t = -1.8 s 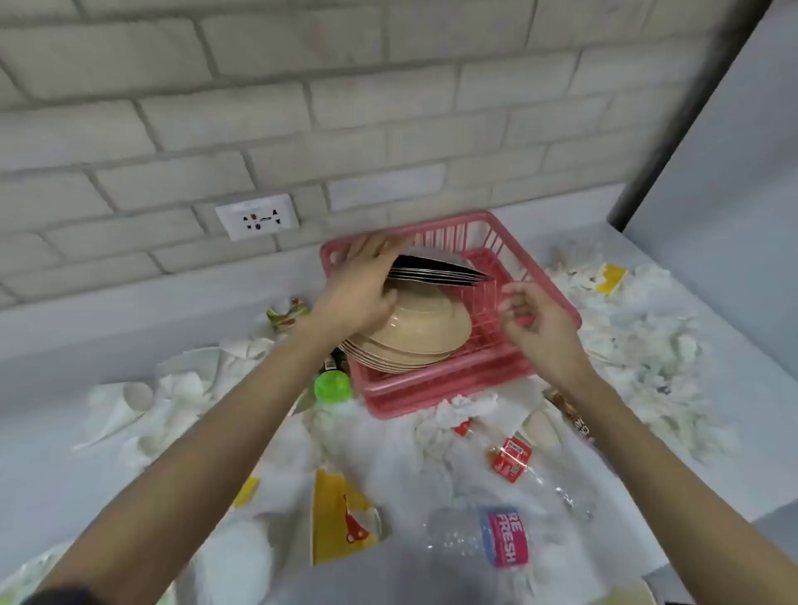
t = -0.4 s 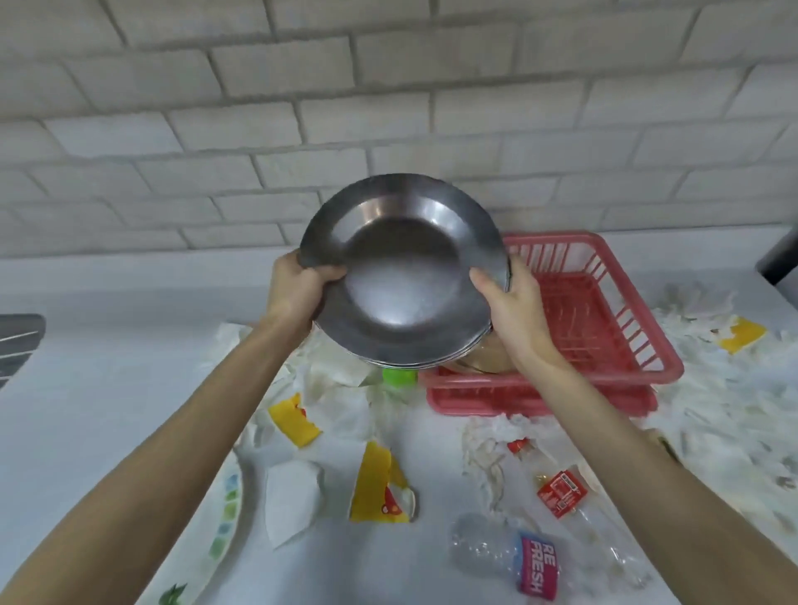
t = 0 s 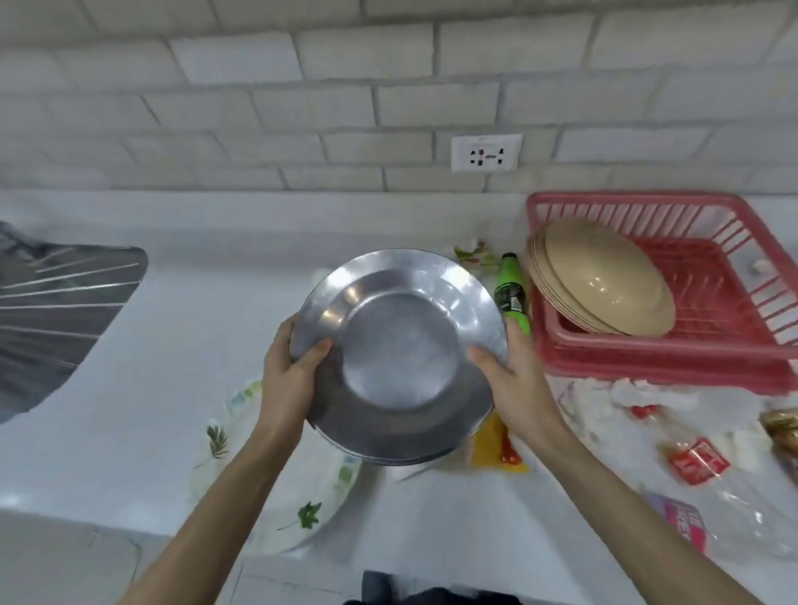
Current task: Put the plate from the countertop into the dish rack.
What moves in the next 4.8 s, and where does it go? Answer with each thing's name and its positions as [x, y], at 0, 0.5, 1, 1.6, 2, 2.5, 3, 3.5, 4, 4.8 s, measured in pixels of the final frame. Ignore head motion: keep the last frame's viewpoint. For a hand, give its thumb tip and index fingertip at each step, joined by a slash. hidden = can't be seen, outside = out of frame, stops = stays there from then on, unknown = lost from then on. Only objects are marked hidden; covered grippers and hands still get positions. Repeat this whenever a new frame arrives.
stack of steel plates: [400, 355] [281, 451] [282, 456] [284, 453] [288, 423] stops
stack of beige plates: [601, 278] [601, 278] [601, 278] [601, 278] [601, 278] [601, 278] [599, 283] [604, 268] [640, 183] [358, 374]
left hand: [329, 340]/[321, 313] [207, 451]/[203, 399] [209, 454]/[213, 408] [212, 449]/[216, 396] [240, 408]/[258, 388] [463, 373]/[483, 369] [514, 288]/[593, 253] [564, 242]/[608, 227] [599, 165]/[605, 147] [297, 351]/[285, 319]
right hand: [471, 344]/[474, 315] [336, 454]/[343, 423] [333, 455]/[356, 440] [330, 449]/[357, 430] [340, 426]/[348, 412] [533, 407]/[525, 413] [696, 354]/[701, 318] [685, 270]/[676, 266] [775, 183]/[739, 185] [435, 335]/[425, 314]

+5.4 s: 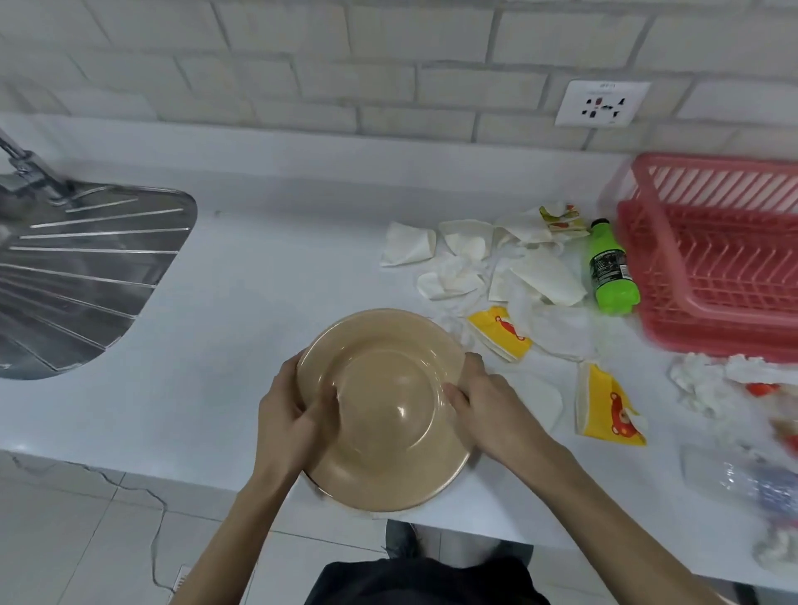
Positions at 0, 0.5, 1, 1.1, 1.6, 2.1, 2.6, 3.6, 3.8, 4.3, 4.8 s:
stack of beige plates: [385, 409] [381, 414] [377, 395] stops
beige plate: hidden hidden [385, 396] [393, 380] [586, 312] [788, 226] outside [707, 206] [701, 208] [700, 221] [690, 221]
left hand: [330, 388]/[322, 353] [328, 391]/[307, 347] [332, 369]/[311, 314] [341, 353]/[318, 293] [534, 286]/[515, 236] [717, 228]/[680, 200] [697, 264]/[728, 222] [774, 302]/[757, 267] [706, 300]/[722, 284] [717, 294]/[726, 281] [725, 299]/[730, 274]
right hand: [448, 381]/[462, 371] [435, 381]/[456, 376] [445, 369]/[469, 365] [458, 355]/[475, 345] [694, 280]/[699, 233] outside outside [725, 220]/[754, 186] [720, 231]/[750, 190] [779, 235]/[762, 223] [772, 249]/[750, 239]

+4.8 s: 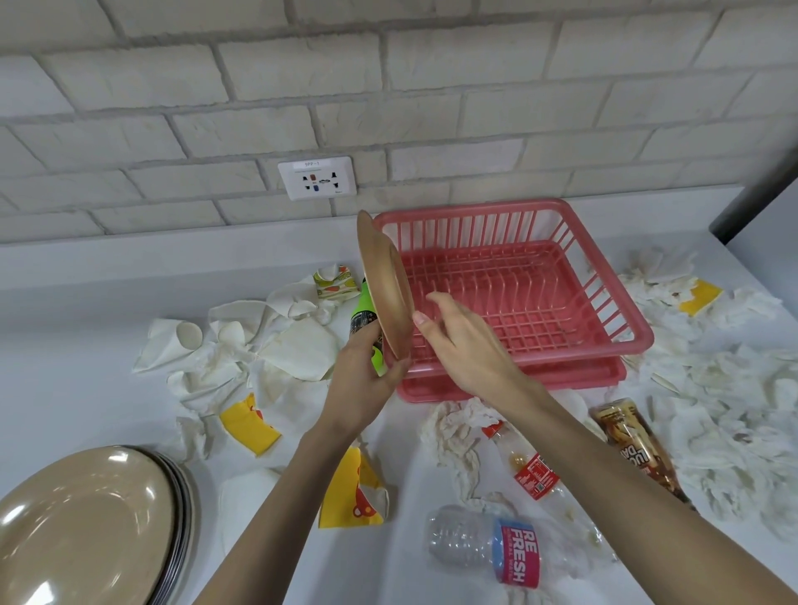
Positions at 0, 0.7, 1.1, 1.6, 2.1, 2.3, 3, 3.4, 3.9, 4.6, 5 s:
beige plate: hidden hidden [39, 582] [41, 566] [143, 455] [221, 423] [492, 395] [465, 274] [424, 283] [420, 284] [427, 283]
left hand: [411, 358]/[408, 335] [189, 473]/[202, 454] outside outside [90, 436]/[75, 398] [182, 427]/[177, 380] [384, 435]/[392, 407] [408, 384]/[391, 339] [411, 370]/[394, 327] stops
right hand: [418, 310]/[426, 295] [237, 456]/[242, 466] [146, 513]/[160, 522] [141, 496]/[158, 494] [173, 439]/[184, 379] [216, 424]/[215, 350] [533, 354]/[503, 329] [492, 243]/[471, 225] [431, 260]/[430, 223] [409, 267]/[428, 217] [416, 284]/[443, 229]

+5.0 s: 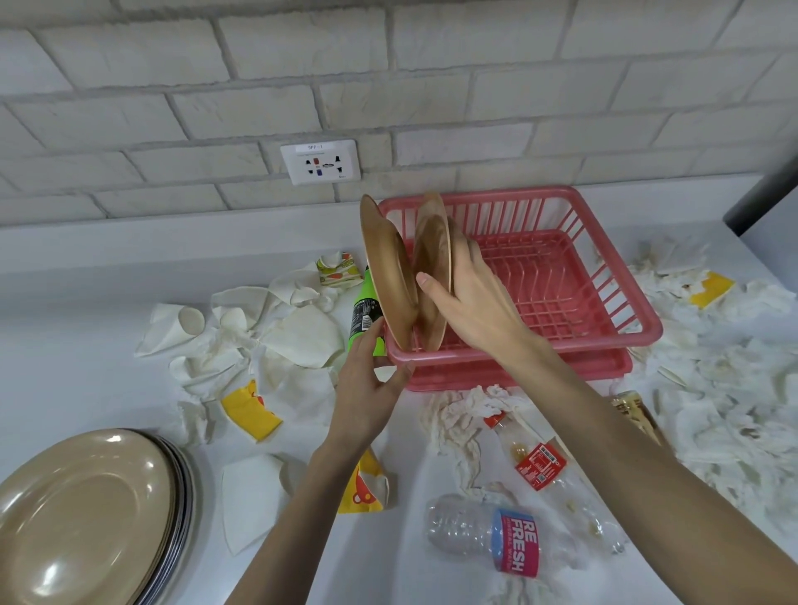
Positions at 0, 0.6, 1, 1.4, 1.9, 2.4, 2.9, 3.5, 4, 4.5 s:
beige plate: hidden hidden [46, 557] [46, 557] [57, 555] [51, 536] [209, 546] outside [593, 293] [483, 260]
left hand: [417, 359]/[393, 312] [378, 374]/[365, 330] [235, 428]/[248, 413] [48, 505]/[48, 496] [8, 524]/[11, 476] outside [131, 469]/[132, 443] [442, 516]/[432, 467] [404, 384]/[367, 354] [419, 358]/[388, 320]
right hand: [420, 271]/[449, 214] [430, 279]/[443, 220] [276, 381]/[272, 393] [150, 480]/[165, 493] [139, 479]/[162, 469] [153, 466]/[164, 474] [269, 532]/[268, 479] [686, 583]/[639, 499] [630, 261]/[620, 194] [497, 252]/[494, 214]

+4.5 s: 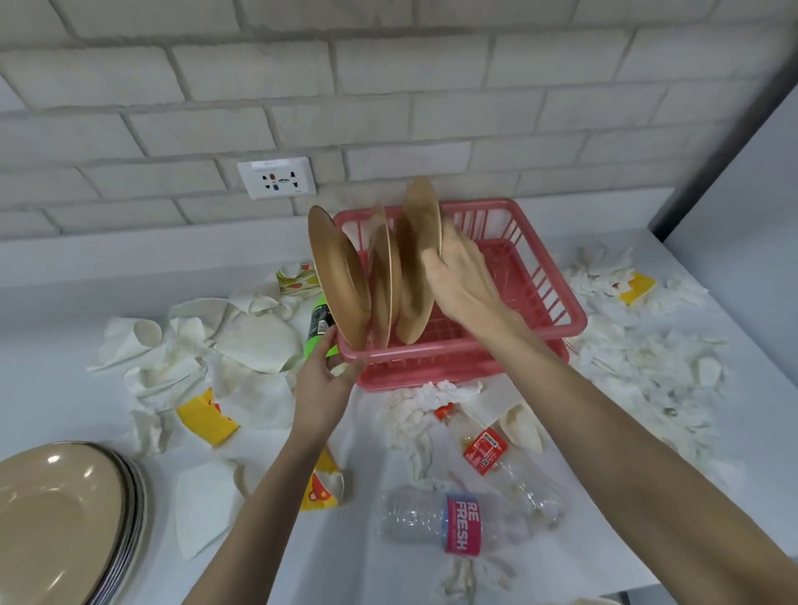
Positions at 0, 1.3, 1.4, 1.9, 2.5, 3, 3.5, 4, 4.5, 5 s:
beige plate: [418, 259] [408, 278] stops
beige plate: hidden hidden hidden outside outside [20, 556] [65, 468] [263, 417] [491, 390] [496, 257]
left hand: [368, 354]/[340, 321] [339, 411]/[348, 393] [342, 439]/[356, 433] outside outside outside outside [211, 394]/[192, 352] [408, 429]/[396, 371] [460, 386]/[455, 339]
right hand: [429, 251]/[428, 220] [432, 346]/[425, 342] [423, 395]/[417, 403] outside/[258, 604] [83, 560]/[109, 557] [76, 533]/[116, 482] [131, 482]/[142, 402] [288, 446]/[320, 343] [528, 345]/[501, 246] [537, 207]/[513, 146]

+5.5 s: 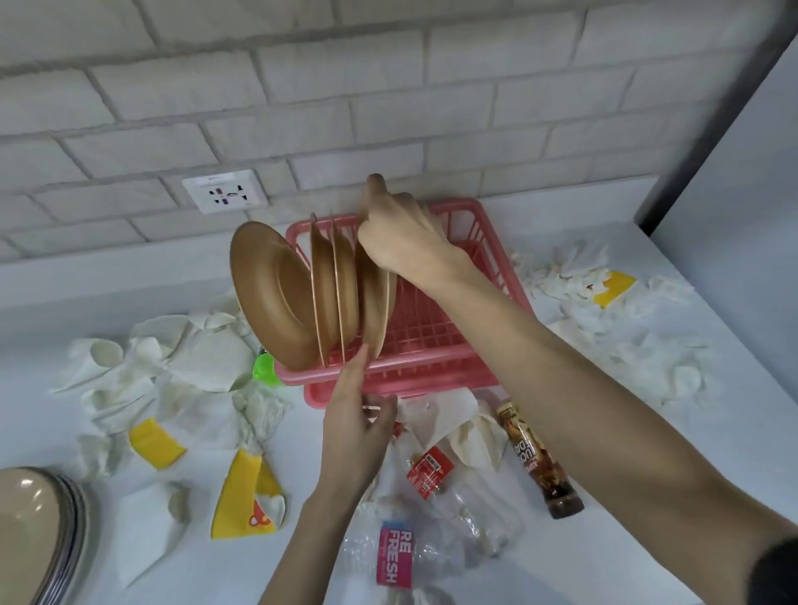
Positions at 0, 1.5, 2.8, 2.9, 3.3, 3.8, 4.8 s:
beige plate: [377, 287] [368, 321] stops
beige plate: hidden outside outside outside outside outside [432, 398]
left hand: [387, 399]/[370, 341] [326, 429]/[346, 417] outside outside outside outside [362, 415]/[373, 394]
right hand: [379, 221]/[374, 192] [342, 231]/[360, 204] [11, 575]/[13, 546] [6, 574]/[15, 539] [20, 565]/[16, 523] [147, 478]/[134, 432] [500, 347]/[454, 235]

